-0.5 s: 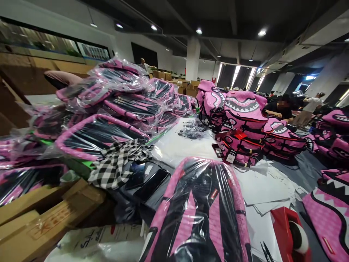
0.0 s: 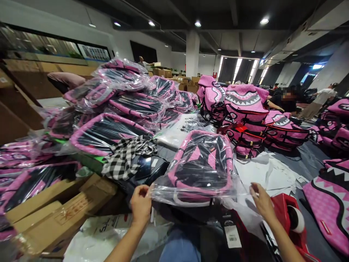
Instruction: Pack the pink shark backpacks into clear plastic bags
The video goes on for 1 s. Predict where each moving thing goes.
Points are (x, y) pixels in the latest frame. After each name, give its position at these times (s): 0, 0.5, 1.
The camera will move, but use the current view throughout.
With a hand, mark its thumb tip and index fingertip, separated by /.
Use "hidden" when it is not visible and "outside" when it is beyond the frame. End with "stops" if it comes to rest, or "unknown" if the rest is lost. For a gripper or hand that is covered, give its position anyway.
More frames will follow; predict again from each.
clear plastic bag: (196, 175) (192, 182) (192, 182)
black and red hang tags with barcode: (232, 233) (224, 237) (224, 254)
right hand: (248, 187)/(245, 188) (238, 228)/(235, 216) (233, 247)/(222, 253)

